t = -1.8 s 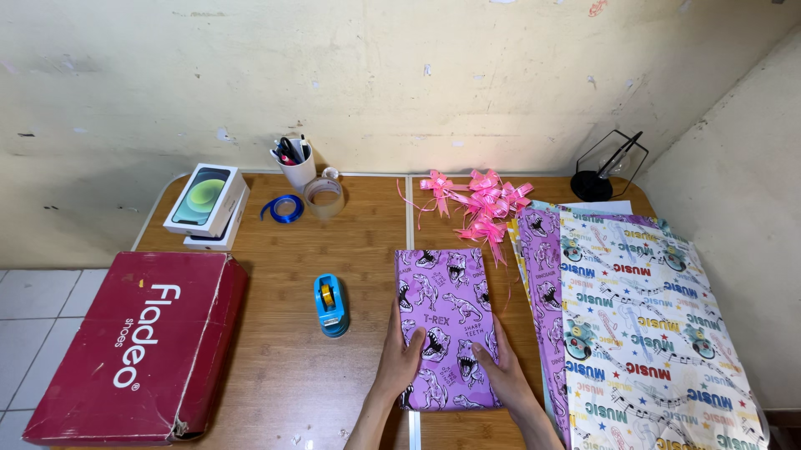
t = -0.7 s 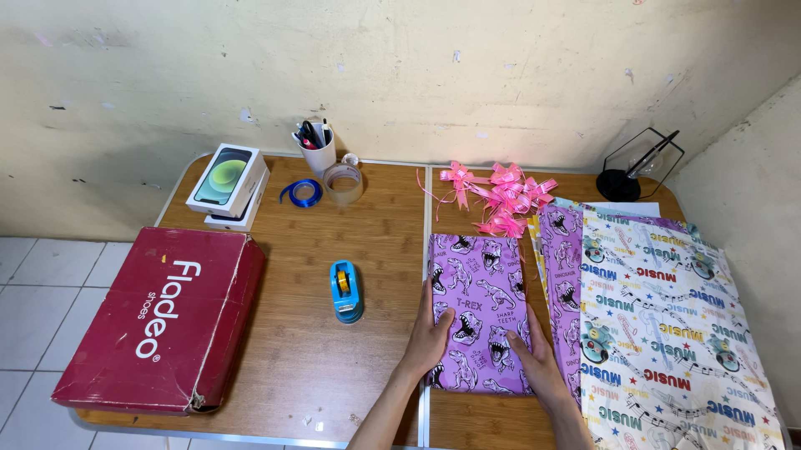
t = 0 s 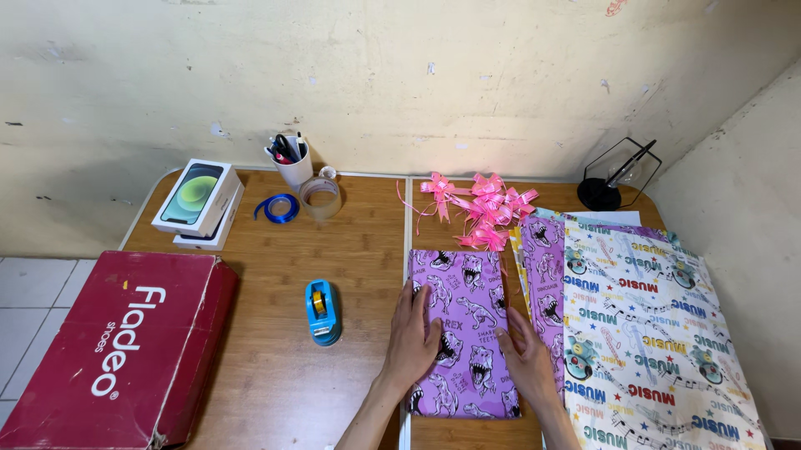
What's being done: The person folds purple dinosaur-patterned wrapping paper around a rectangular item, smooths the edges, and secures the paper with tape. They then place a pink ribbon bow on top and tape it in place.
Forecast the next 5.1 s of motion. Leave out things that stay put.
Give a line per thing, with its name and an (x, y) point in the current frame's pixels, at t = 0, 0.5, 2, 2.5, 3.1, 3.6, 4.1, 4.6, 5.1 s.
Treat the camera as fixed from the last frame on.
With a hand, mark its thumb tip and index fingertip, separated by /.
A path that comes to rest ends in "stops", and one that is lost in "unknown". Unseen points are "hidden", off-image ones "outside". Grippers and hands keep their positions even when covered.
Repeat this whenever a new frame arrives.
pink ribbon bow: (484, 238) (490, 227) (535, 255) (521, 270) (497, 262) (488, 261) (491, 277) (483, 304) (467, 315)
left hand: (436, 322)/(423, 286) (476, 253)/(474, 234) (504, 249)/(505, 241) (518, 288)/(523, 287) (489, 273)/(490, 270) (484, 268)/(485, 268) (484, 282)/(487, 276) (476, 321)/(472, 294) (457, 319)/(451, 295)
right hand: (498, 333)/(511, 310) (502, 251)/(508, 242) (567, 272)/(575, 257) (534, 307)/(539, 292) (499, 315)/(477, 308) (491, 360)/(477, 375) (510, 401)/(514, 373) (501, 319)/(494, 313) (480, 322)/(487, 311)

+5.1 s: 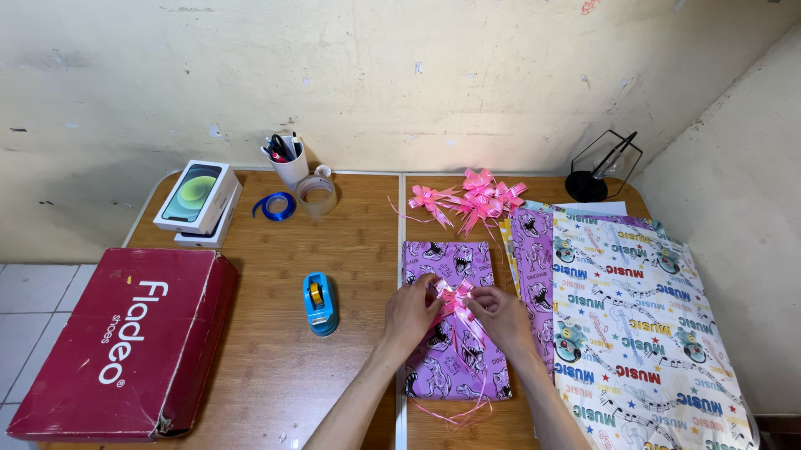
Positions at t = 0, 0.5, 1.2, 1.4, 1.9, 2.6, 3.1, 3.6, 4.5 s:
pink ribbon bow: (454, 297) (453, 296) (449, 269) stops
left hand: (443, 300)/(437, 278) (443, 305)/(442, 293) (441, 273)/(437, 262) (441, 271)/(438, 260) (432, 273)/(426, 261) (305, 302)/(302, 287) (305, 310)/(300, 278) (319, 317)/(302, 277) (320, 317)/(305, 278)
right hand: (467, 303)/(473, 293) (463, 306)/(465, 293) (458, 277)/(459, 267) (457, 274)/(459, 266) (463, 278)/(465, 269) (343, 314)/(350, 300) (321, 306)/(327, 307) (332, 300)/(327, 302) (338, 327)/(333, 332)

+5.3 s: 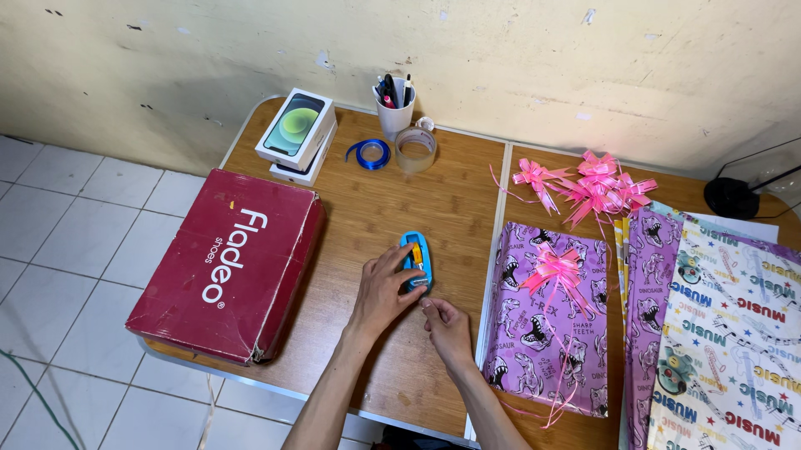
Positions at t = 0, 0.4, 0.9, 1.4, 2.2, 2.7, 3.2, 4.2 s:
piece of clear tape: (423, 296) (426, 296) (423, 303) (459, 329) (538, 339) (575, 335) (583, 316) (592, 295)
left hand: (423, 293)/(421, 277) (424, 294)/(421, 278) (425, 293)/(421, 271) (463, 328)/(455, 317) (554, 336)/(543, 330) (586, 332)/(576, 326) (589, 312)/(578, 306) (567, 287)/(569, 281)
right hand: (424, 304)/(418, 307) (425, 303)/(420, 303) (425, 313)/(421, 310) (455, 333)/(448, 332) (533, 348)/(528, 339) (570, 360)/(571, 335) (593, 338)/(576, 325) (621, 314)/(614, 310)

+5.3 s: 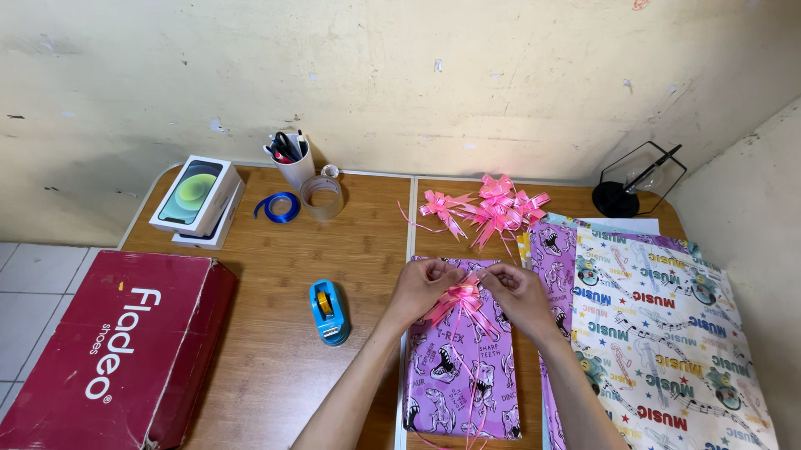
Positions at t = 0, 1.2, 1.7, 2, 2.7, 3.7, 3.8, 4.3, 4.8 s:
left hand: (459, 274)/(455, 279) (457, 269)/(445, 273) (458, 275)/(447, 278) (454, 272)/(443, 276) (451, 271)/(442, 271) (454, 273)/(431, 265) (456, 273)/(434, 263) (457, 294)/(455, 264) (459, 335)/(455, 297)
right hand: (483, 277)/(480, 279) (473, 274)/(475, 278) (478, 279)/(479, 285) (473, 275)/(477, 279) (468, 271)/(476, 277) (467, 275)/(493, 278) (466, 278)/(494, 277) (485, 287)/(490, 265) (472, 327)/(474, 296)

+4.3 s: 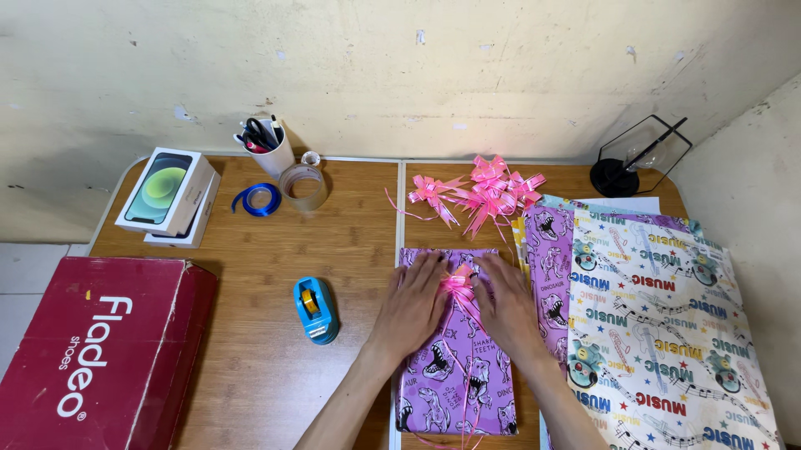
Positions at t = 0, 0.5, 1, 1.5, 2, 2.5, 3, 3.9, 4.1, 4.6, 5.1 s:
left hand: (444, 293)/(442, 260) (448, 335)/(443, 295) (444, 367)/(427, 322) (432, 377)/(416, 332) (367, 379)/(349, 336) (304, 365)/(287, 330) (300, 329)/(291, 301) (304, 330)/(301, 303) (306, 332)/(300, 298) (307, 329)/(304, 298) (323, 348)/(301, 298)
right hand: (474, 284)/(479, 260) (461, 326)/(463, 293) (465, 359)/(473, 322) (465, 360)/(476, 323) (398, 369)/(405, 328) (322, 365)/(330, 331) (314, 330)/(326, 318) (324, 327)/(326, 335) (323, 342)/(326, 349) (326, 347)/(328, 355) (332, 351)/(332, 351)

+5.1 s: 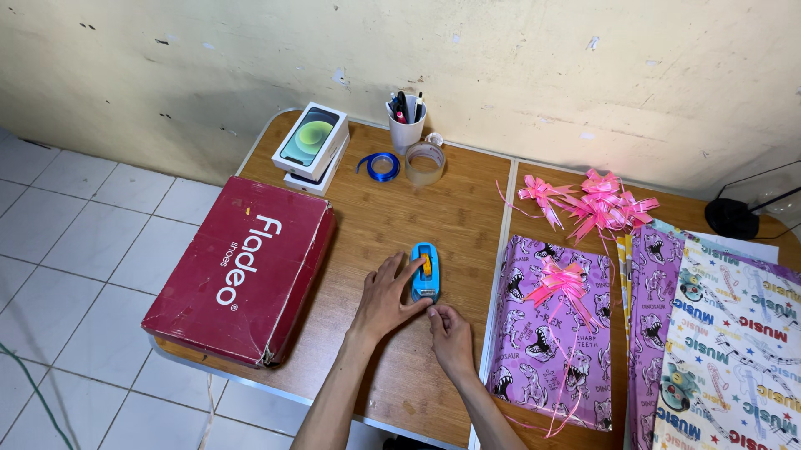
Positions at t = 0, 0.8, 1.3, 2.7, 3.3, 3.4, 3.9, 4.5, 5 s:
piece of clear tape: (431, 304) (431, 306) (431, 309) (432, 312) (518, 346) (533, 348) (576, 366) (595, 364) (592, 346)
left hand: (431, 305)/(421, 256) (431, 305)/(423, 263) (436, 300)/(434, 269) (435, 312)/(431, 260) (514, 340)/(508, 341) (527, 339)/(517, 343) (568, 355)/(568, 348) (600, 364)/(607, 359) (591, 343)/(585, 334)
right hand: (431, 311)/(428, 313) (432, 314)/(431, 314) (430, 319)/(429, 319) (427, 322)/(426, 324) (522, 365)/(519, 364) (539, 369)/(534, 368) (577, 389)/(573, 385) (586, 376)/(578, 361) (610, 367)/(591, 345)

